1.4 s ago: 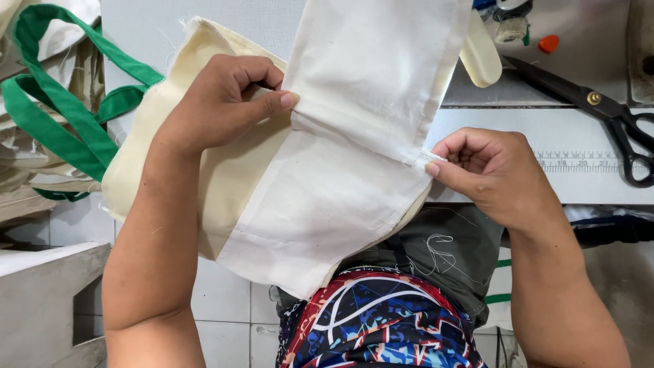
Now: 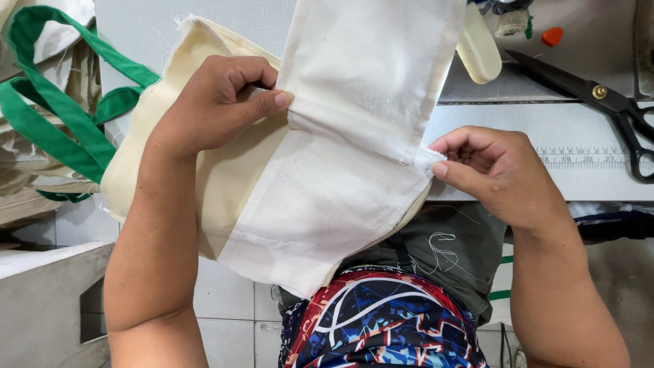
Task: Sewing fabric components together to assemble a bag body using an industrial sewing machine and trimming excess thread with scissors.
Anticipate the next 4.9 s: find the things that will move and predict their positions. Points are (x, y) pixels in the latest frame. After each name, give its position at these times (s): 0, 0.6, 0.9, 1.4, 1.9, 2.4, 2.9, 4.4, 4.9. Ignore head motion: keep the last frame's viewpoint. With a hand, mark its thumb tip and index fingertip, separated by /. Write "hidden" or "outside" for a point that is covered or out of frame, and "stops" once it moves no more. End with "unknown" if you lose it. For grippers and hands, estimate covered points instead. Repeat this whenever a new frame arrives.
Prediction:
cream and white tote bag with green handles: (291, 143) (291, 143) (292, 142) (288, 149) (268, 164) (254, 163) (260, 174) (243, 200) (245, 204)
left hand: (288, 99)/(262, 105) (289, 98)/(265, 105) (289, 99)/(268, 104) (284, 98)/(260, 106) (280, 101)/(260, 108) (261, 114)/(246, 89) (280, 110)/(285, 103) (285, 127)/(276, 130) (295, 126)/(276, 134)
right hand: (433, 167)/(429, 158) (428, 172)/(440, 178) (428, 171)/(436, 180) (422, 165)/(459, 128) (276, 105)/(285, 99) (290, 104)/(300, 104) (300, 99)/(308, 104) (312, 106)/(326, 117) (316, 131)/(327, 123)

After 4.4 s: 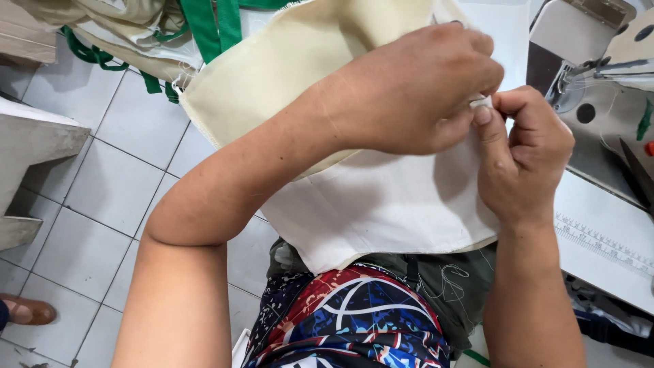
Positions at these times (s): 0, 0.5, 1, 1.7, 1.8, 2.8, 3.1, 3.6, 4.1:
cream and white tote bag with green handles: (358, 155) (368, 161) (369, 153) (369, 154) (369, 154) (332, 92) (361, 61) (379, 85) (411, 70)
left hand: (463, 109)/(454, 107) (480, 113)/(456, 111) (477, 117)/(438, 118) (480, 110)/(463, 115) (473, 123)/(470, 117) outside/(425, 3) (473, 113)/(468, 107) (496, 137)/(475, 154) (508, 140)/(528, 140)
right hand: (485, 103)/(485, 118) (492, 127)/(498, 125) (483, 109)/(484, 117) (478, 120)/(481, 138) (477, 120)/(483, 139) (414, 108)/(387, 90) (454, 186)/(438, 193) (469, 199)/(481, 225) (536, 163)/(549, 148)

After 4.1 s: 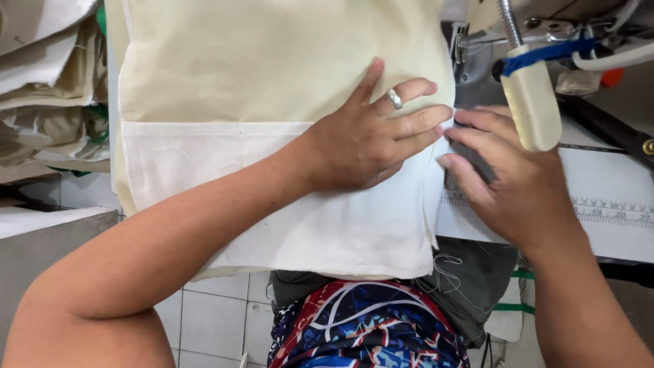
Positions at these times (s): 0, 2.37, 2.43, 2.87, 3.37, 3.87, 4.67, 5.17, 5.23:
cream and white tote bag with green handles: (276, 107) (284, 107) (282, 106) (305, 122) (309, 119) (286, 105) (275, 97) stops
left hand: (409, 138)/(431, 129) (454, 232)/(454, 161) (433, 244)/(443, 181) (420, 189)/(408, 199) (453, 208)/(432, 214) (423, 205)/(423, 202) (425, 211)/(422, 211) (424, 207)/(434, 200) (424, 207)/(436, 198)

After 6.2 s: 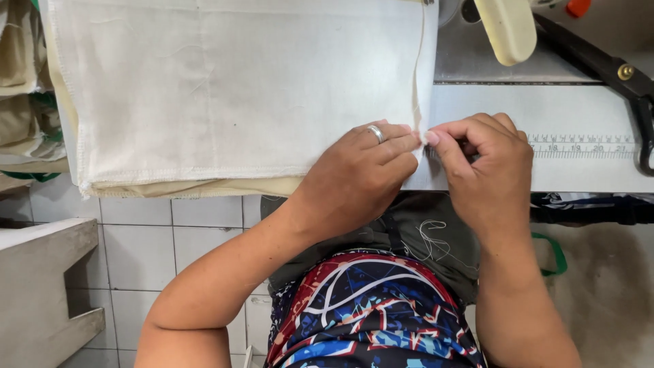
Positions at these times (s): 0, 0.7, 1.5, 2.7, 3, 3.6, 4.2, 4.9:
cream and white tote bag with green handles: (240, 72) (238, 81) (239, 93) (225, 88) (237, 61) (246, 72) (243, 77) (247, 74)
left hand: (403, 157)/(400, 172) (403, 168)/(406, 168) (396, 164)/(396, 166) (404, 88)/(396, 107) (422, 93)/(404, 103) (412, 145)/(413, 127) (423, 116)/(417, 88) (401, 184)/(416, 126)
right hand: (435, 134)/(433, 144) (429, 127)/(433, 146) (442, 128)/(441, 146) (427, 144)/(430, 150) (431, 150)/(435, 159) (421, 143)/(422, 148) (421, 145)/(417, 144) (437, 160)/(415, 144)

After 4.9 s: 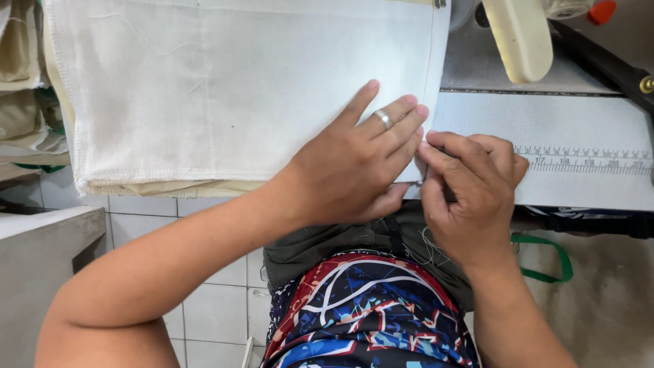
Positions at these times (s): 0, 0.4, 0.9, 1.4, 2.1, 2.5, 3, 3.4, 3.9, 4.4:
cream and white tote bag with green handles: (245, 72) (249, 83) (250, 85) (241, 77) (246, 95) (243, 88) (241, 89) (241, 88) (233, 86) (227, 88)
black tailor scissors: (627, 76) (627, 76) (627, 76) (627, 76) (627, 76) (627, 76) (627, 76) (609, 54) (468, 48) (460, 53)
left hand: (402, 190)/(420, 131) (413, 156)/(418, 150) (416, 137)/(434, 133) (441, 72)/(436, 50) (430, 119)/(427, 61) (431, 122)/(426, 60) (430, 128)/(426, 63) (430, 127)/(424, 65) (427, 127)/(422, 66) (424, 130)/(419, 69)
right hand: (441, 167)/(419, 150) (460, 159)/(429, 142) (438, 118)/(433, 121) (433, 134)/(427, 139) (423, 166)/(418, 170) (460, 97)/(456, 72) (453, 84)/(442, 56) (605, 79)/(607, 74) (492, 69)/(522, 80) (497, 64)/(505, 45)

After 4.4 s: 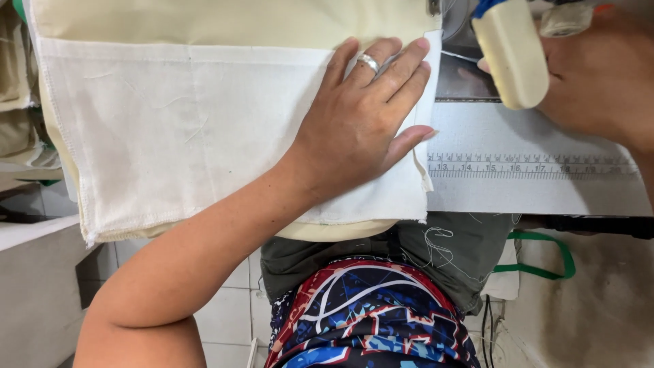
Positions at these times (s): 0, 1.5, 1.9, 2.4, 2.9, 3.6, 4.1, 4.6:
cream and white tote bag with green handles: (230, 97) (243, 96) (246, 100) (245, 101) (242, 96) (237, 105) (239, 103) (244, 101)
black tailor scissors: (465, 55) hidden (629, 49) stops
left hand: (430, 135)/(424, 74) (436, 140)/(434, 73) (442, 143)/(438, 76) (442, 145)/(438, 74) (442, 148)/(437, 73) (430, 157)/(422, 76) (433, 156)/(425, 78) (436, 152)/(429, 78)

